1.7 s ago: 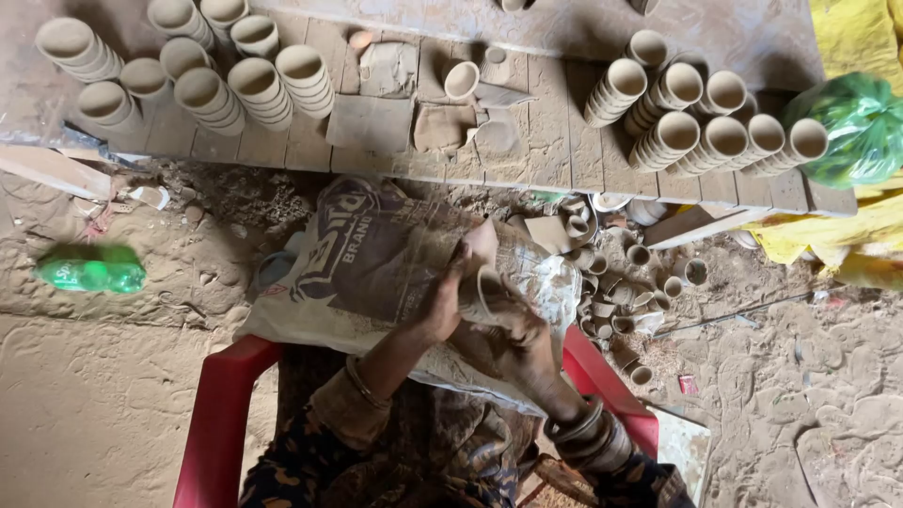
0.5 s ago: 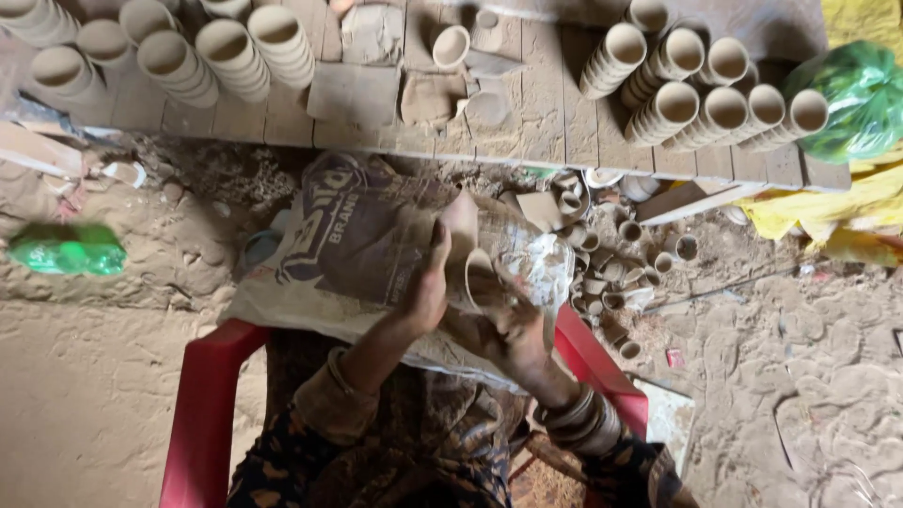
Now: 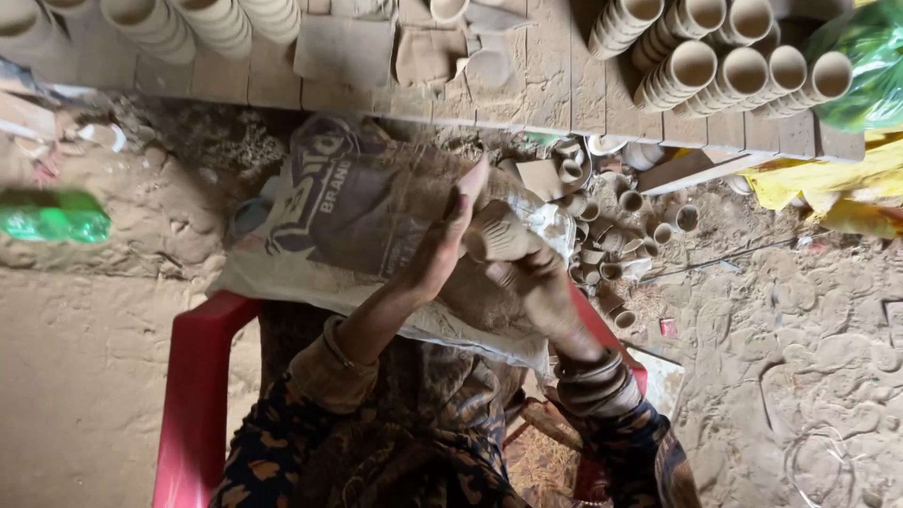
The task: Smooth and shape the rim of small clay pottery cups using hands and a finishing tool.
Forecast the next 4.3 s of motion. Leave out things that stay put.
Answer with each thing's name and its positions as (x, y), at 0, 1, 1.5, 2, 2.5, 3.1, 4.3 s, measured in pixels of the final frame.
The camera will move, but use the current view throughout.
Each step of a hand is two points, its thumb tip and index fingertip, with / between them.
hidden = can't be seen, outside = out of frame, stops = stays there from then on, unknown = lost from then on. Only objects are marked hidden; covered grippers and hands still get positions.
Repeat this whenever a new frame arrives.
small ribbed clay cup: (495, 234) (487, 249) (514, 237) (519, 234) (533, 253) (468, 260) (504, 250)
piece of sandpaper: (470, 190) (462, 197) (474, 220) (485, 226) (509, 233) (453, 205) (479, 220)
left hand: (456, 204)/(475, 176) (444, 199)/(474, 171) (448, 233)/(485, 189) (468, 259)/(494, 207) (519, 276)/(517, 223) (439, 207)/(448, 190) (492, 246)/(501, 211)
right hand: (493, 267)/(497, 240) (534, 269)/(526, 253) (520, 272)/(520, 240) (514, 269)/(521, 247) (530, 253)/(529, 249) (486, 283)/(486, 284) (503, 263)/(502, 255)

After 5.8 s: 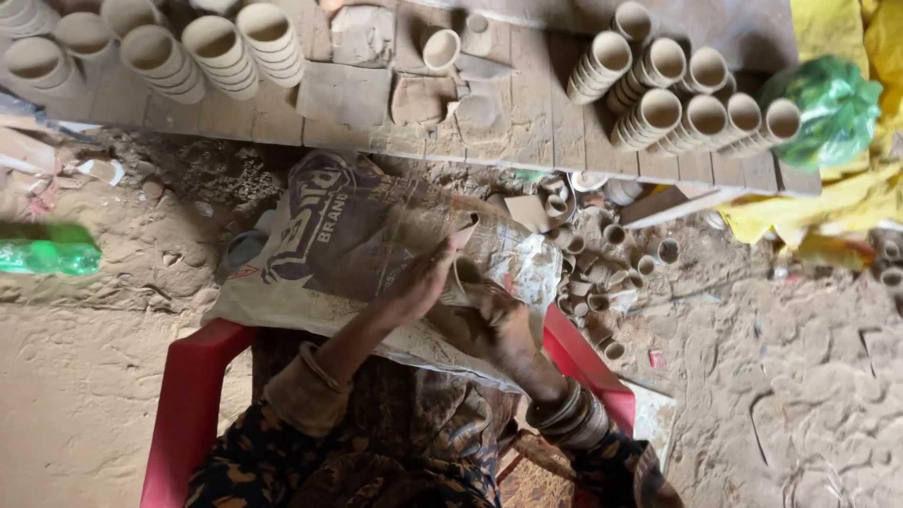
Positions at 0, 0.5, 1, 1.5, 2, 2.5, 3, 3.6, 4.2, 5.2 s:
small ribbed clay cup: (468, 284) (450, 290) (463, 297) (462, 292) (485, 286) (479, 284) (486, 285) (494, 283) (476, 277) (498, 288)
piece of sandpaper: (460, 240) (457, 255) (453, 234) (459, 252) (464, 256) (457, 251) (471, 267) (474, 257) (458, 301) (483, 260)
left hand: (451, 239)/(471, 226) (436, 252)/(449, 253) (447, 253)/(467, 227) (450, 254)/(471, 258) (461, 274)/(467, 246) (463, 270)/(474, 244) (475, 294)/(471, 246) (474, 291)/(471, 247) (446, 262)/(462, 241) (504, 281)/(492, 235)
right hand: (469, 297)/(466, 287) (445, 323)/(443, 294) (448, 306)/(445, 305) (469, 302)/(465, 299) (481, 295)/(471, 275) (474, 295)/(469, 287) (481, 295)/(480, 282) (479, 285)/(471, 281) (501, 264)/(493, 251) (515, 275)/(496, 274)

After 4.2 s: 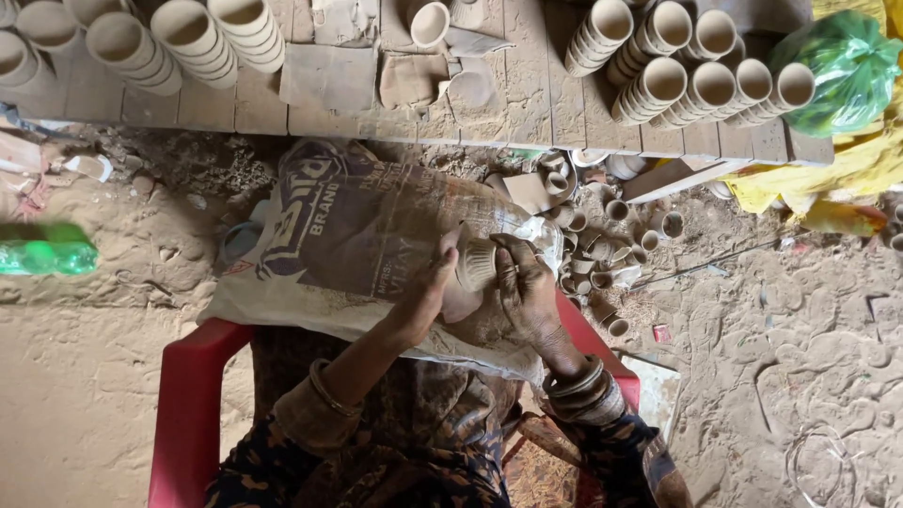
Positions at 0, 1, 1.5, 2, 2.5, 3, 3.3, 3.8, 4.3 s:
small ribbed clay cup: (477, 264) (499, 275) (482, 288) (467, 299) (496, 287) (526, 274) (545, 285) (543, 294) (537, 288)
piece of sandpaper: (459, 289) (484, 247) (509, 274) (462, 255) (480, 283) (437, 239) (417, 222) (475, 236) (507, 286)
left hand: (446, 249)/(462, 227) (506, 269)/(493, 220) (504, 312)/(523, 262) (470, 268)/(472, 220) (492, 345)/(521, 315) (436, 198)/(455, 187) (416, 207)/(417, 159) (487, 293)/(507, 275) (518, 325)/(536, 290)
right hand: (502, 251)/(494, 238) (517, 262)/(498, 261) (483, 232)/(462, 239) (478, 279)/(472, 272) (472, 268)/(468, 251) (503, 309)/(538, 256) (552, 311)/(531, 268) (559, 267)/(518, 260) (517, 276)/(529, 251)

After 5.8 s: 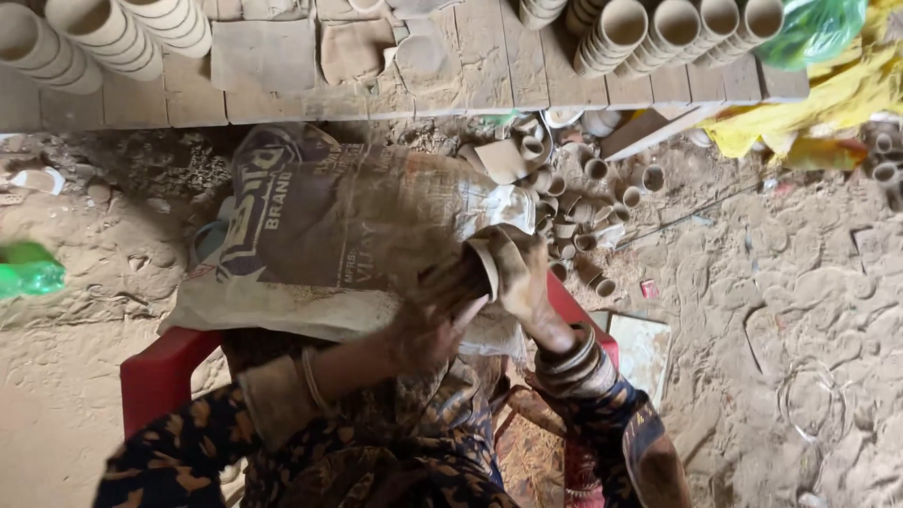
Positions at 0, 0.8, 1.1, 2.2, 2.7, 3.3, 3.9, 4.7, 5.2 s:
small ribbed clay cup: (488, 267) (499, 261) (507, 258) (528, 260) (510, 263) (490, 265) (486, 266) (494, 264) (516, 258)
piece of sandpaper: (466, 274) (473, 272) (471, 254) (421, 230) (490, 277) (466, 288) (460, 276) (479, 292) (490, 282)
left hand: (485, 314)/(499, 290) (452, 240)/(483, 251) (486, 293)/(502, 267) (440, 272)/(462, 249) (501, 295)/(509, 274) (476, 290)/(484, 276) (478, 297)/(498, 285) (486, 308)/(489, 281) (501, 302)/(505, 290)
right hand: (488, 251)/(478, 238) (475, 251)/(484, 232) (508, 238)/(499, 222) (564, 224)/(500, 233) (491, 263)/(519, 227) (501, 239)/(481, 225) (463, 272)/(477, 239) (493, 245)/(479, 238) (511, 250)/(508, 227)

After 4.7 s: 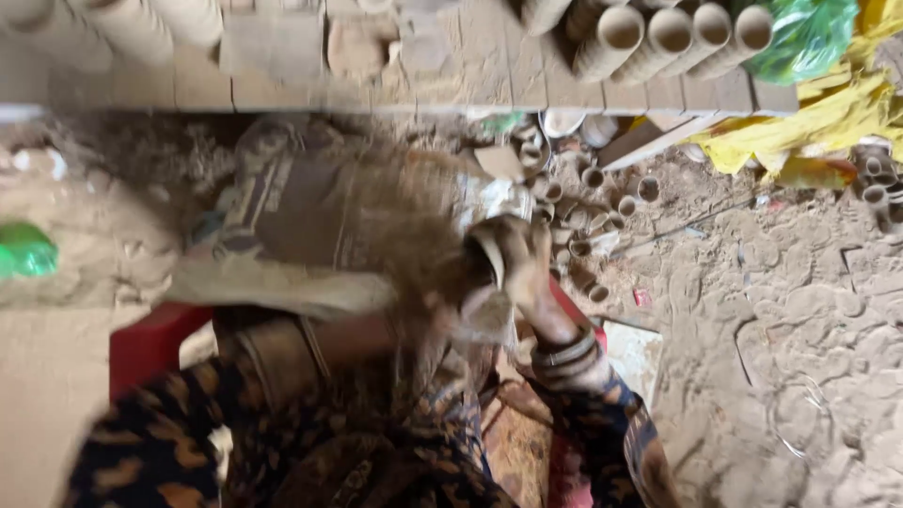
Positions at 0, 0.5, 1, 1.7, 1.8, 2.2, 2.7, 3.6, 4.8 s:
small ribbed clay cup: (491, 255) (513, 249) (500, 257) (531, 240) (538, 239) (518, 254) (512, 257) (494, 244) hidden
piece of sandpaper: (476, 282) (487, 274) (485, 280) (453, 251) (408, 231) (418, 237) (475, 256) (469, 240) (473, 258)
left hand: (482, 298)/(486, 272) (497, 294)/(501, 282) (493, 303)/(508, 273) (454, 266)/(464, 220) (415, 250)/(418, 203) (424, 260)/(426, 229) (487, 321)/(500, 256) (444, 263)/(487, 241) (494, 298)/(513, 269)
right hand: (491, 236)/(477, 230) (508, 240)/(506, 218) (491, 252)/(496, 229) (558, 216)/(532, 200) (555, 229)/(539, 202) (534, 277)/(506, 222) (527, 208)/(481, 216) (527, 212)/(492, 203) (494, 250)/(489, 211)

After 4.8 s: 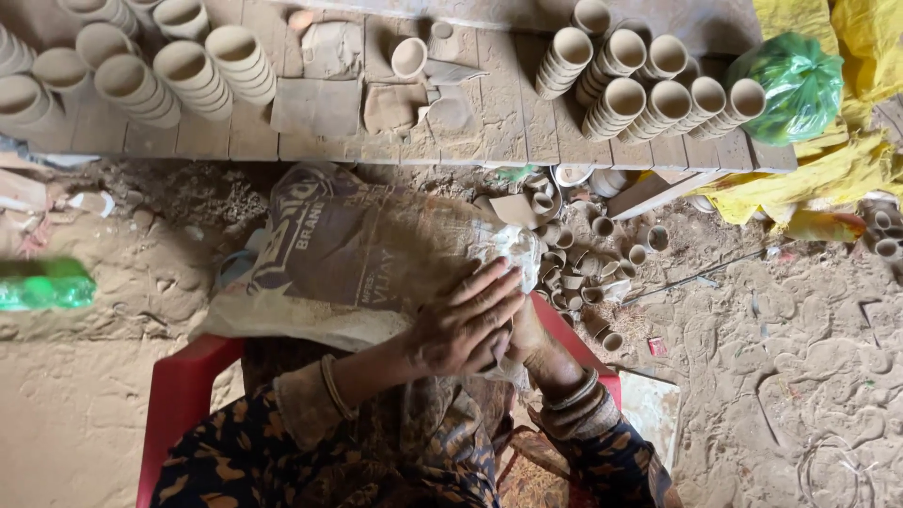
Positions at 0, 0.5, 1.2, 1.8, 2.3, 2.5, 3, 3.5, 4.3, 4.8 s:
small ribbed clay cup: hidden hidden hidden hidden hidden hidden (538, 226) (470, 267) (536, 294) (516, 290)
piece of sandpaper: (487, 289) hidden hidden (481, 294) (475, 297) (443, 269) (376, 212) (446, 236) (386, 245) (431, 249)
left hand: (506, 328)/(525, 300) (479, 298)/(486, 269) (490, 279)/(501, 266) (498, 308)/(515, 272) (497, 290)/(517, 259) (491, 255)/(503, 227) (360, 202)/(372, 169) (425, 250)/(439, 218) (363, 233)/(381, 207) (416, 254)/(430, 229)
right hand: (506, 283)/(502, 246) (490, 254)/(506, 242) (463, 303)/(456, 294) (454, 300)/(466, 292) (480, 272)/(475, 262) (466, 273)/(466, 263) (511, 252)/(527, 222) (503, 263)/(502, 225) (527, 288)/(533, 261) (545, 259)/(509, 262)

